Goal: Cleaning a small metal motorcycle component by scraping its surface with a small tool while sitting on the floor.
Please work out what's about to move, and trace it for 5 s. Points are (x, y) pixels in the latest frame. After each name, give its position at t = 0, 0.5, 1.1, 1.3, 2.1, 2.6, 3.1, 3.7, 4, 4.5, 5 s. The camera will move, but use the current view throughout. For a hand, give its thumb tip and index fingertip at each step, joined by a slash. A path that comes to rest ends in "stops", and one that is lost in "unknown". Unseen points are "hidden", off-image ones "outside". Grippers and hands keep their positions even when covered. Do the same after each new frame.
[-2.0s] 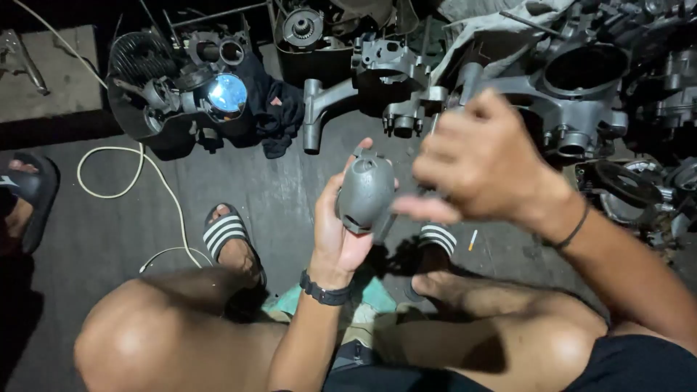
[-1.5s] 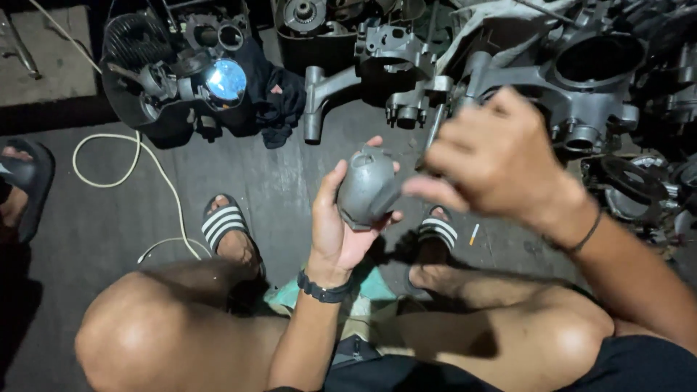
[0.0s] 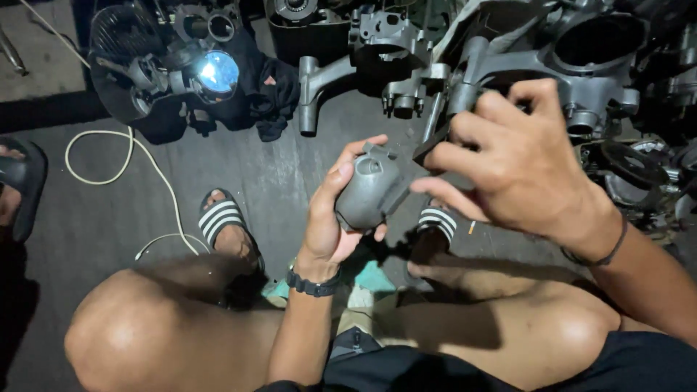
flat metal hand file: (421, 160) (425, 161) (404, 199) (415, 174) (409, 177) (408, 170) (406, 171) (395, 200) stops
left hand: (348, 166)/(380, 136) (353, 164)/(382, 138) (357, 172)/(387, 148) (352, 170)/(381, 143) (350, 167)/(379, 140) (342, 162)/(371, 135) (340, 161)/(366, 134) (338, 165)/(368, 137) (338, 166)/(366, 139) (337, 165)/(365, 138) (332, 160)/(357, 136)
right hand: (411, 173)/(443, 156) (413, 167)/(445, 150) (392, 206)/(419, 189) (403, 176)/(434, 159) (399, 177)/(431, 166) (402, 180)/(428, 166) (401, 175)/(423, 162) (387, 204)/(418, 196) (386, 211)/(402, 197) stops

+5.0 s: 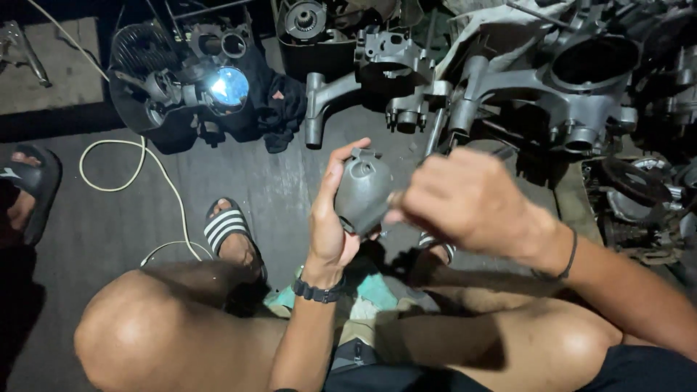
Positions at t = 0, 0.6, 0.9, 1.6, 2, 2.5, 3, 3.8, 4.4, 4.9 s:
flat metal hand file: (397, 203) (393, 214) (403, 189) (390, 214) (404, 185) (404, 188) (397, 205) (408, 185) (418, 175) (414, 180)
left hand: (338, 167)/(364, 144) (331, 164)/(361, 138) (331, 164)/(363, 140) (331, 165)/(365, 139) (331, 163)/(362, 137) (329, 164)/(362, 137) (336, 170)/(370, 144) (341, 167)/(376, 145) stops
right hand: (387, 215)/(408, 201) (396, 201)/(411, 189) (394, 211)/(407, 201) (387, 224)/(397, 213) (403, 191)/(415, 181) (399, 198)/(413, 187) (394, 210)/(400, 194) (403, 188)/(411, 180) (416, 172)/(418, 162) (408, 182)/(414, 171)

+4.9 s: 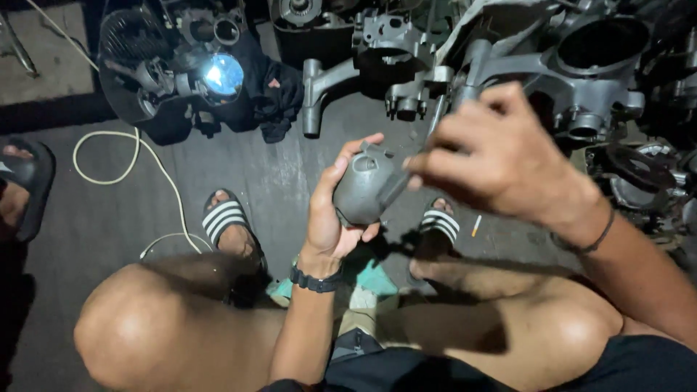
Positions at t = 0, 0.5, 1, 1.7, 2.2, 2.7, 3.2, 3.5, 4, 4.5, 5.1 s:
gray domed metal cover: (367, 185) (369, 183) (370, 186) (373, 180) stops
flat metal hand file: (414, 170) (407, 174) (400, 190) (409, 178) (414, 164) (415, 164) (419, 161) (420, 164) (422, 155) (414, 176) (417, 162)
left hand: (342, 158)/(375, 134) (344, 158)/(373, 133) (349, 162)/(377, 133) (359, 176)/(367, 134) (370, 178)/(369, 134) (373, 180)/(376, 135) (369, 181)/(374, 137) (372, 185)/(375, 141) (371, 183)/(376, 139) stops
right hand: (408, 172)/(414, 160) (405, 176)/(412, 166) (400, 189)/(398, 175) (408, 184)/(406, 169) (409, 162)/(415, 150) (418, 168)/(411, 155) (417, 165)/(415, 149) (422, 161)/(419, 152) (420, 157)/(419, 140) (418, 176)/(411, 162) (421, 162)/(413, 150)

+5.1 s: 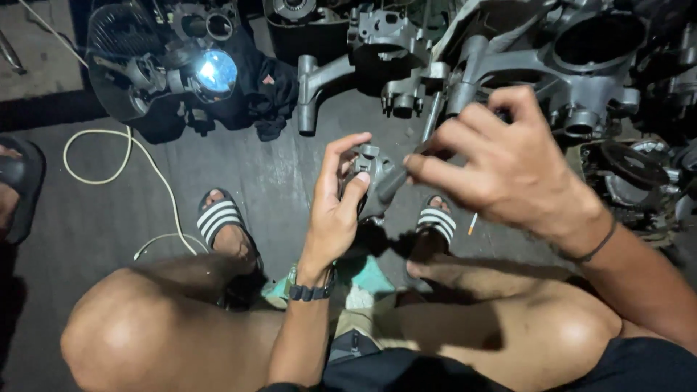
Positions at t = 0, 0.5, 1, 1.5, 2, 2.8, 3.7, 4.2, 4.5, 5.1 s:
gray domed metal cover: (372, 181) (374, 184) (377, 175) (375, 125) (382, 160) (383, 149) (390, 152) (391, 161) stops
flat metal hand file: (413, 164) (414, 162) (428, 159) (461, 131) (442, 138) (445, 143) (444, 160) (440, 175) (436, 176) (450, 158)
left hand: (365, 183)/(367, 138) (366, 184)/(370, 140) (371, 176)/(356, 123) (364, 146)/(333, 105) (339, 158)/(359, 126) (335, 142)/(375, 119) (351, 142)/(404, 119) (350, 156)/(408, 124) (345, 158)/(403, 121) (345, 163)/(402, 126)
right hand: (417, 165)/(409, 152) (409, 164)/(413, 148) (425, 162)/(430, 141) (437, 181)/(459, 121) (433, 166)/(428, 126) (467, 157)/(458, 134) (435, 167)/(456, 155) (428, 178)/(459, 168) (425, 182)/(459, 170) (441, 162)/(473, 152)

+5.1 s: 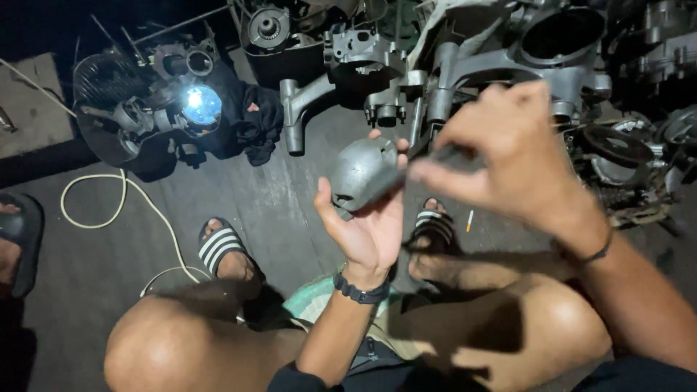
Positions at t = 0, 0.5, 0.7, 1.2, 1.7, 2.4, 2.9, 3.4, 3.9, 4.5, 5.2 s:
flat metal hand file: (424, 162) (420, 177) (410, 189) (416, 181) (421, 168) (431, 150) (424, 159) (417, 170) (411, 180) (427, 157) (416, 179)
left hand: (323, 177)/(375, 135) (324, 180)/(376, 138) (322, 182)/(378, 136) (321, 183)/(375, 136) (319, 182)/(371, 134) (321, 183)/(369, 135) (320, 184)/(369, 137) (317, 184)/(350, 143) (320, 180)/(355, 139) (321, 186)/(350, 142) (321, 186)/(349, 141)
right hand: (416, 167)/(445, 154) (410, 181)/(444, 167) (402, 194)/(431, 177) (401, 194)/(434, 173) (413, 174)/(442, 163) (425, 153)/(459, 143) (415, 166)/(446, 153) (406, 184)/(436, 167) (397, 188)/(426, 170) (419, 162)/(450, 149) (404, 188)/(431, 171)

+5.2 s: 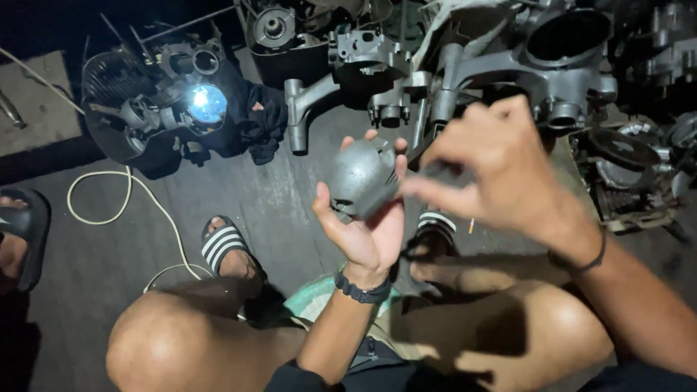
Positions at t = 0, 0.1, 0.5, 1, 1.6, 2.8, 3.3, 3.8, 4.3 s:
flat metal hand file: (417, 179) (429, 153) (409, 184) (410, 183) (426, 153) (406, 192) (407, 191) (402, 199) (409, 190)
right hand: (405, 187)/(432, 170) (419, 159)/(452, 148) (396, 192)/(424, 175) (396, 192)/(429, 172) (421, 157)/(450, 145) (393, 201)/(427, 185) (397, 199)/(420, 183) (389, 206)/(410, 186) (393, 202)/(427, 184)

